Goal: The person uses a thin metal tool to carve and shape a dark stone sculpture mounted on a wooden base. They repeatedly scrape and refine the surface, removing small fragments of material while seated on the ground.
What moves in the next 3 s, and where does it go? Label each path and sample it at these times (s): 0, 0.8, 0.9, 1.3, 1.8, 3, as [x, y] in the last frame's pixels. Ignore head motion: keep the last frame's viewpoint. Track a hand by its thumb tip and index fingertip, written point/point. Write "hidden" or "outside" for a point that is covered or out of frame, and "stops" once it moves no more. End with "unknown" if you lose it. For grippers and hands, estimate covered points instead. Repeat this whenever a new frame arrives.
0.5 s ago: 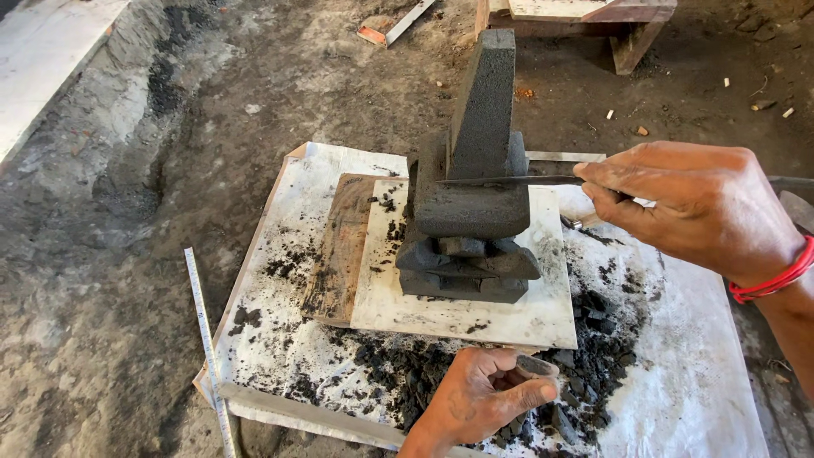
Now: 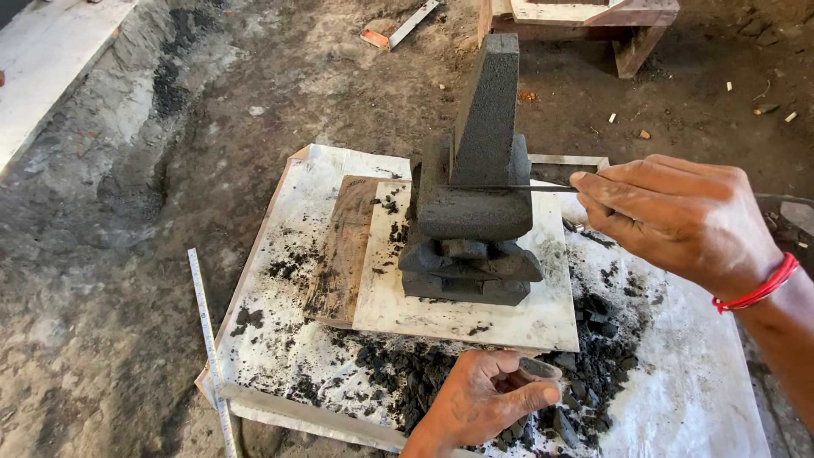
long thin metal carving blade: [557, 188] [550, 186] [551, 186] [560, 189] [570, 189] [555, 215]
right hand: [581, 206]/[583, 189] [577, 202]/[574, 185] [580, 200]/[576, 190] [590, 196]/[584, 189] [601, 201]/[599, 191] [594, 239]/[583, 215]

